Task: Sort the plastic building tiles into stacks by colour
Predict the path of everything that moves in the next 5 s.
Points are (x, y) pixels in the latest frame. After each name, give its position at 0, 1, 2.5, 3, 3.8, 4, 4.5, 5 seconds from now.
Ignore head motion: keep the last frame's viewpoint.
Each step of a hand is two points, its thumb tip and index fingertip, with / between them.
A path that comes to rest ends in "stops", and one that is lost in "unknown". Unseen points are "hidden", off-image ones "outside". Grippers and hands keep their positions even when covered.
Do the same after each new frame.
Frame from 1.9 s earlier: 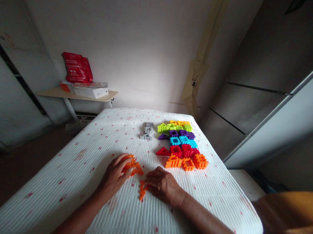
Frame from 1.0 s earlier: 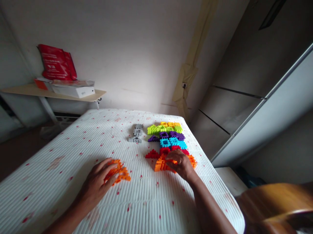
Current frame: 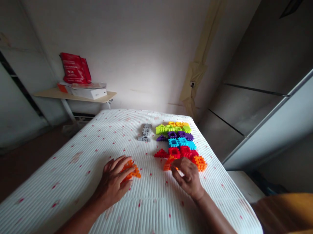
orange triangle tile: (135, 174) (139, 174) (171, 163) (170, 163) (170, 163) (170, 163) (170, 163) hidden
orange square window tile: (128, 164) (128, 164) (128, 164) (128, 164) (129, 160) (131, 160) (129, 158) (151, 167)
left hand: (128, 177)/(135, 169) (130, 179)/(135, 181) (127, 176)/(130, 167) (125, 173)/(129, 165) (123, 166)/(126, 158) (124, 165)/(125, 160) (120, 163)/(123, 160) (142, 170)/(143, 167)
right hand: (174, 168)/(171, 169) (141, 183)/(142, 182) (180, 160)/(177, 161) (180, 161)/(177, 161) (161, 185)/(155, 183) (158, 188)/(154, 187) (159, 185)/(154, 184) (150, 182)/(154, 164)

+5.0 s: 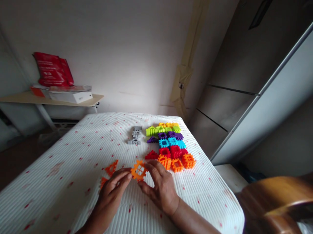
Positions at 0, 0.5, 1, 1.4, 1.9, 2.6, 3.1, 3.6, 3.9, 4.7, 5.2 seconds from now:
orange square window tile: (139, 170) (153, 219) (155, 215) (148, 185) (149, 180) (147, 187) (150, 184) (189, 157) (189, 158) (188, 160) (184, 159)
left hand: (130, 174)/(132, 171) (147, 187)/(149, 190) (152, 226)/(156, 220) (141, 185)/(142, 188) (147, 188)/(150, 189) (143, 181)/(142, 193) (144, 185)/(144, 193) (143, 183)/(146, 195) (143, 184)/(146, 196) (143, 184)/(145, 196) (111, 169)/(109, 168)
right hand: (139, 185)/(143, 167) (164, 182)/(159, 179) (160, 190)/(158, 194) (161, 185)/(159, 182) (149, 195)/(152, 176) (153, 192)/(146, 190) (148, 199)/(150, 184) (190, 160)/(191, 155) (190, 160)/(191, 156) stops

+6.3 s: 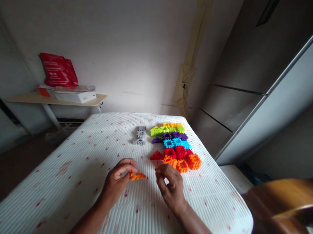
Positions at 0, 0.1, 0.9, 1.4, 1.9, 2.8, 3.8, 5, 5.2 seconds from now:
orange triangle tile: (134, 175) (134, 176) (145, 170) (140, 179) (143, 190) (167, 164) stops
orange triangle tile: (114, 185) (114, 185) (114, 185) (114, 185) (114, 185) (114, 185) (114, 185) (148, 182) (152, 182)
left hand: (131, 172)/(135, 174) (130, 172)/(135, 174) (141, 175)/(140, 179) (138, 172)/(137, 180) (143, 179)/(138, 189) (136, 170)/(136, 179) (113, 180)/(117, 175) (147, 175)/(149, 162) (152, 174)/(152, 160)
right hand: (160, 176)/(155, 176) (155, 177)/(151, 177) (152, 180)/(150, 183) (153, 184)/(146, 179) (156, 189)/(149, 187) (176, 159)/(174, 160) (184, 158)/(181, 156) (158, 185)/(153, 181) (164, 184)/(159, 183)

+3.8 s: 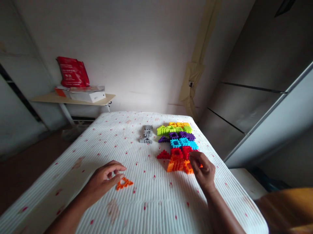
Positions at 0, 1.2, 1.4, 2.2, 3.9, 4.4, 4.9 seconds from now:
orange triangle tile: (124, 183) (158, 181) (162, 181) (176, 163) (171, 163) (171, 163) hidden
left hand: (122, 176)/(126, 172) (155, 174)/(157, 160) (159, 173)/(159, 159) (148, 164)/(147, 159) (131, 171)/(131, 167) (144, 181)/(149, 166) (175, 168)/(177, 145)
right hand: (192, 159)/(189, 157) (166, 184)/(161, 180) (172, 183)/(167, 182) (185, 157)/(182, 159) (266, 166)/(258, 163) (239, 157)/(234, 156) (187, 145)/(189, 143)

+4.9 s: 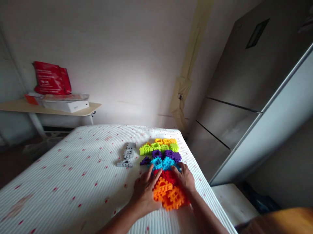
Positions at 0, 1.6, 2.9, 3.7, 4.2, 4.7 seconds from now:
bunch of orange, red and blue tiles: (166, 182) (118, 172) (125, 188) stops
bunch of purple, green and grey tiles: (161, 155) (161, 155) (154, 154) (154, 160) (154, 161) (152, 167)
left hand: (156, 200)/(161, 169) (115, 183)/(118, 175) (139, 163)/(140, 144) (144, 166)/(147, 149) (143, 167)/(146, 149) (140, 166)/(146, 150)
right hand: (172, 168)/(175, 165) (125, 166)/(129, 160) (163, 149)/(167, 147) unknown

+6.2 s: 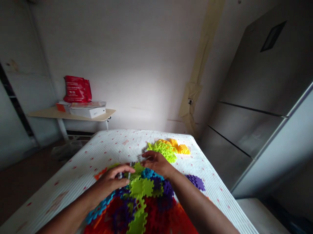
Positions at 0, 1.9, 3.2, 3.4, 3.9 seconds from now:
bunch of yellow and green tiles: (166, 150) (162, 154) (136, 176) (134, 186) (127, 207)
left hand: (128, 179)/(133, 171) (159, 155)/(158, 142) (129, 173)/(130, 159) (124, 186)/(124, 176) (113, 205)/(109, 198)

